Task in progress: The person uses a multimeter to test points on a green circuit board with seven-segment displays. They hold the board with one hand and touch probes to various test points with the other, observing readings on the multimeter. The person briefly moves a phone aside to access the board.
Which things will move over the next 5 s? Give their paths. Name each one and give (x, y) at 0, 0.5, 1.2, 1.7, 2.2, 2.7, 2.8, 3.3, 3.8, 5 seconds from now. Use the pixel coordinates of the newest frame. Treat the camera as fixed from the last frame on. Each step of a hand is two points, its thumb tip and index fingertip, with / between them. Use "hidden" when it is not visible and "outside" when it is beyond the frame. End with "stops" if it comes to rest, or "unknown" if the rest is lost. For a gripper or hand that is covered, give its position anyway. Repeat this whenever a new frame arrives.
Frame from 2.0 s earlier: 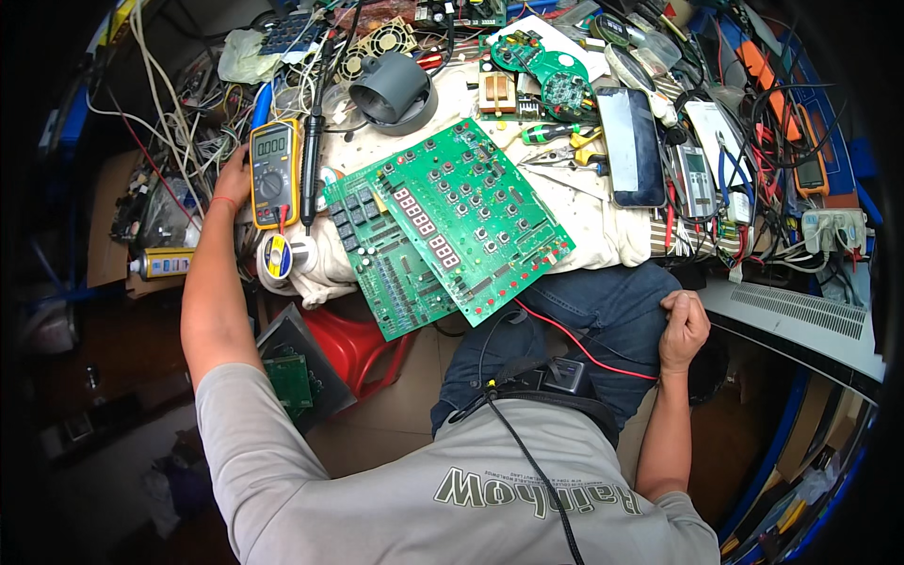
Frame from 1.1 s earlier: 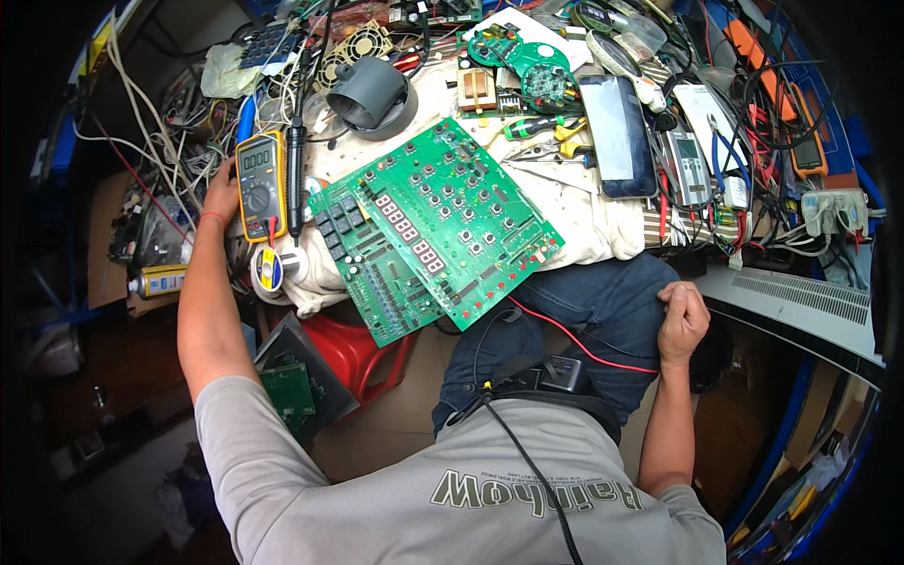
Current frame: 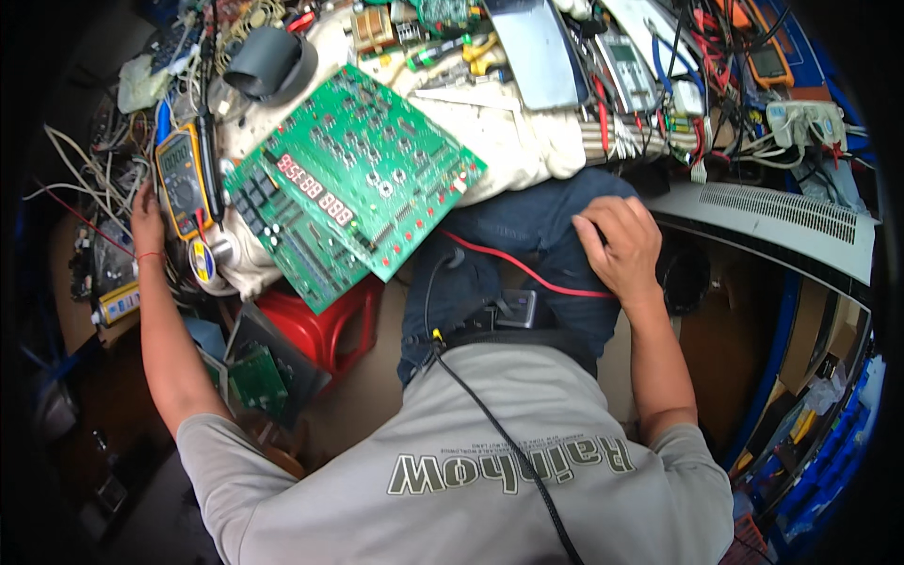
smartphone: (537, 49) (537, 49) (537, 49) (537, 49) (537, 49) (529, 37) (528, 37) (533, 29) (543, 26) (616, 72)
red multimeter probe: hidden (632, 284) (654, 273) (699, 183) (607, 396) (492, 373) (517, 379) (535, 380) (534, 383) (549, 378)
black multimeter probe: hidden hidden (669, 266) (692, 193) (543, 329) (467, 384) (492, 388) (505, 394) (506, 403) (519, 393)
left hand: (149, 195)/(147, 181) (133, 285)/(124, 259) (555, 302)/(560, 292) (580, 370)/(596, 328) (530, 288)/(563, 238) (493, 309)/(489, 272) (510, 319)/(510, 283) (516, 333)/(517, 303) (515, 340)/(515, 312) (531, 341)/(546, 318)
right hand: (580, 223)/(591, 222) (555, 283)/(558, 261) (659, 247)/(666, 237) (752, 225)/(702, 178) (556, 436)/(531, 356) (515, 79)/(586, 22) (500, 74)/(575, 16) (509, 58)/(578, 19) (525, 55)/(596, 18) (670, 80)/(594, 42)

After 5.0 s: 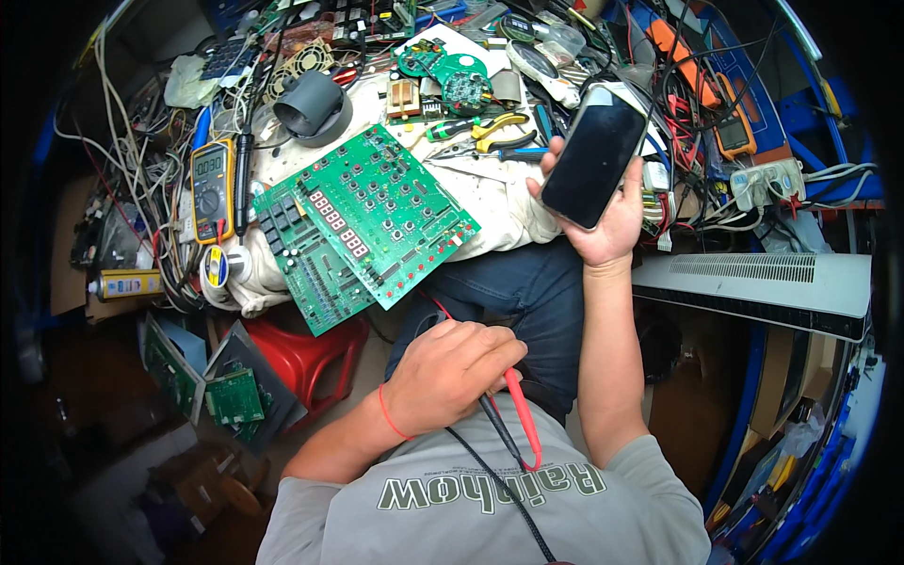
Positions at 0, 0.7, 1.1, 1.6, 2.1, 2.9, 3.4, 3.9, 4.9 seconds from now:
smartphone: (593, 155) (546, 160) (541, 134) (529, 134) stops
red multimeter probe: (521, 405) (509, 405) (505, 399) (501, 393) (490, 383) (730, 240) (595, 170) (576, 159) (602, 137)
black multimeter probe: (494, 418) (488, 417) (483, 412) (479, 407) (470, 400) (220, 352) (313, 320) (387, 349) (394, 337)
left hand: (507, 375)/(521, 351) (502, 375)/(514, 347) (497, 374)/(509, 345) (488, 365)/(502, 339) (486, 351)/(496, 319) (180, 364)/(208, 281) (304, 340)/(310, 268) (418, 320)/(400, 293) (433, 316)/(429, 280)
right hand: (638, 160)/(578, 130) (596, 143)/(525, 129) (574, 101)/(530, 107) (551, 93)/(523, 111) (559, 179)/(555, 152) (739, 286)/(730, 255) (574, 183)/(572, 168) (566, 181)/(558, 169) (583, 151)/(586, 120)

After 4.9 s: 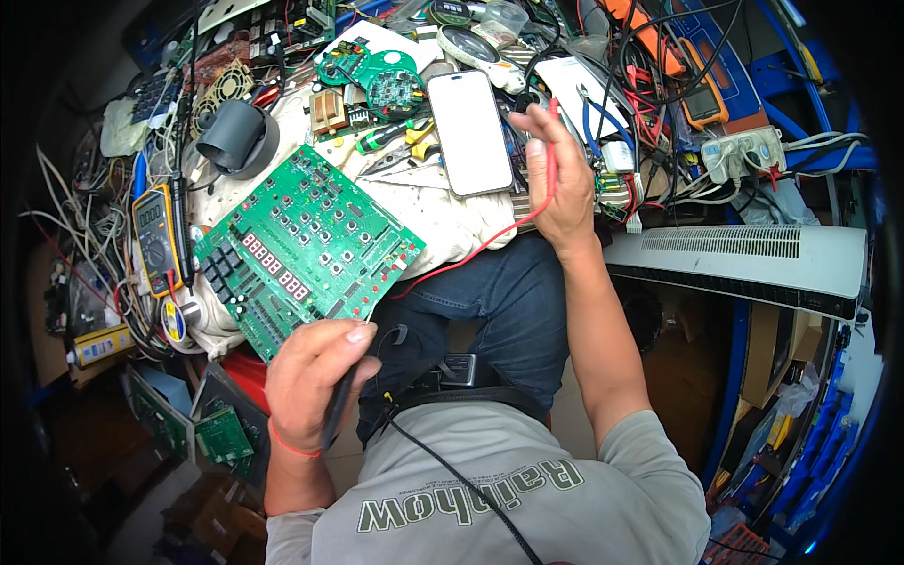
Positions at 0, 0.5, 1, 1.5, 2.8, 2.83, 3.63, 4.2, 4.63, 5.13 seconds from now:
red multimeter probe: (552, 124) (549, 139) (516, 135) (539, 122) (533, 321) (559, 322) (628, 332) (620, 327) (609, 321) (736, 302)
black multimeter probe: (342, 391) (260, 387) (267, 373) (267, 365) (507, 389) (523, 385) hidden hidden hidden (710, 290)
left hand: (381, 359)/(366, 330) (285, 392)/(287, 310) (295, 358)/(287, 307) (299, 348)/(278, 315) (525, 357)/(529, 326) (540, 352)/(537, 325) (506, 387)/(504, 372) (557, 407)/(553, 401) (460, 404)/(459, 396) (466, 473)/(476, 455)
right hand: (532, 143)/(532, 108) (533, 146)/(532, 118) (508, 154)/(500, 133) (522, 141)/(524, 110) (501, 375)/(491, 342) (523, 367)/(523, 337) (615, 321)/(613, 317) (555, 405)/(560, 367) (616, 315)/(608, 307) (731, 260)/(713, 258)

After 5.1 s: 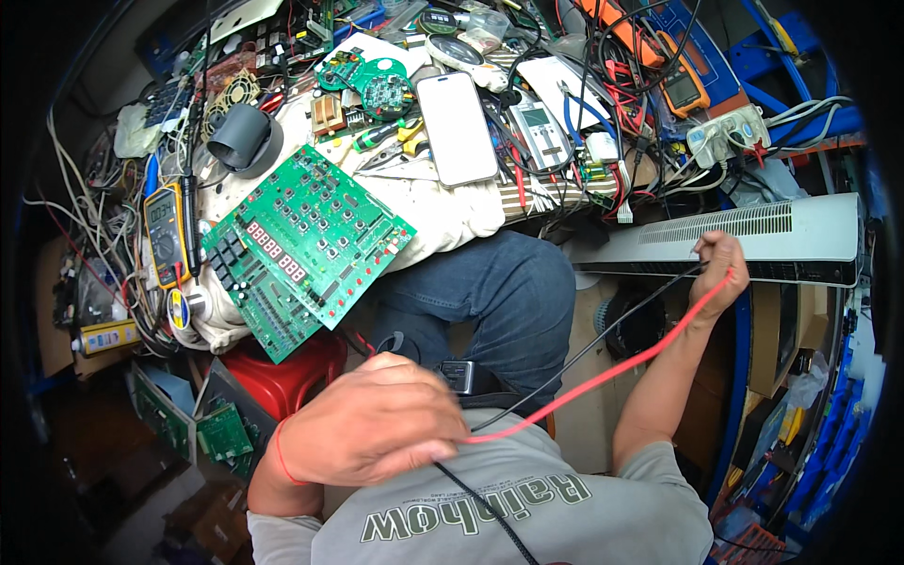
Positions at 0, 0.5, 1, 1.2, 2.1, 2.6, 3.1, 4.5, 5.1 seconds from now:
red multimeter probe: (730, 277) (539, 447) (509, 254) (467, 107) (367, 133) stops
black multimeter probe: (702, 267) (596, 276) (358, 297) (176, 201) (260, 140) (264, 147) (264, 148) (260, 141) (269, 145)
left hand: (451, 445)/(460, 425) (458, 320)/(474, 260) (354, 256)/(354, 190) (194, 180)/(205, 133) (276, 130)/(291, 134) (287, 140)/(299, 149) (286, 141)/(298, 150) (279, 133)/(296, 141) (292, 142)/(299, 153)
right hand: (720, 234)/(703, 235) (462, 466)/(444, 425) (667, 314)/(535, 250) (552, 89)/(455, 87) (344, 143)/(346, 141) (342, 142)/(343, 142) (342, 143)/(341, 143) (340, 146)/(338, 144) (336, 150)/(338, 146)

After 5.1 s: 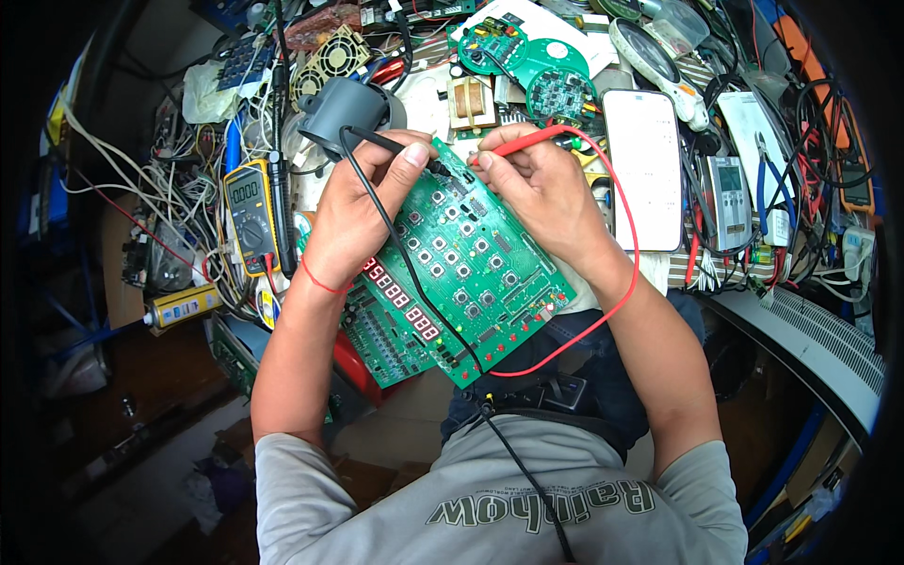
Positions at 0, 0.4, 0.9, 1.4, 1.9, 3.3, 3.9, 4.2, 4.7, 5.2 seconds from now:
left hand: (424, 149)/(432, 156) (432, 153)/(435, 159) (437, 153)/(436, 152) (442, 158)/(439, 157) (444, 162)/(441, 162) (437, 155)/(437, 157) (432, 152)/(434, 156) stops

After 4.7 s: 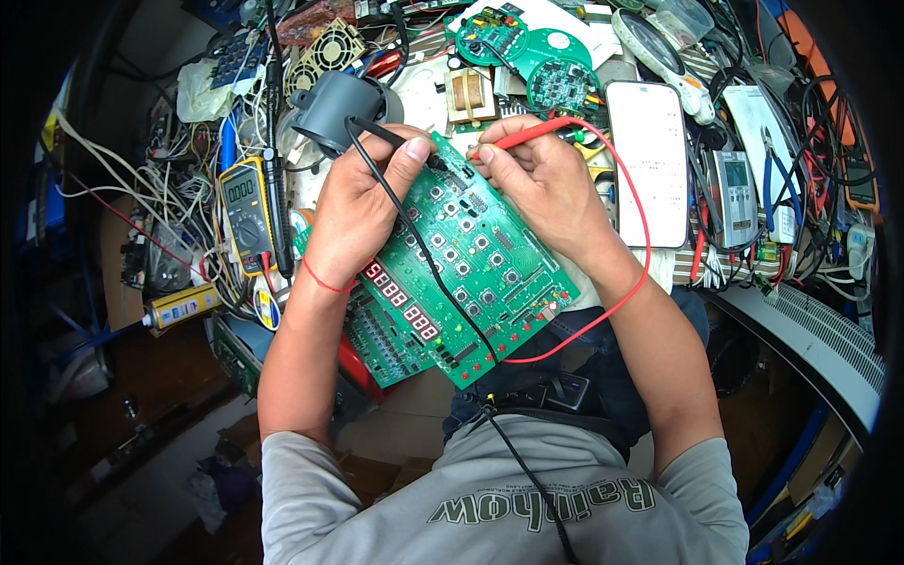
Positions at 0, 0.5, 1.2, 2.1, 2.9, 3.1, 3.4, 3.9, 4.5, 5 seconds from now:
black multimeter probe: (386, 134) (389, 135) (391, 136) (411, 133) (411, 134) (412, 134) (411, 133) (400, 138) stops
left hand: (425, 145)/(430, 150) (428, 146)/(432, 150) (428, 146)/(432, 151) (440, 147)/(440, 150) stops

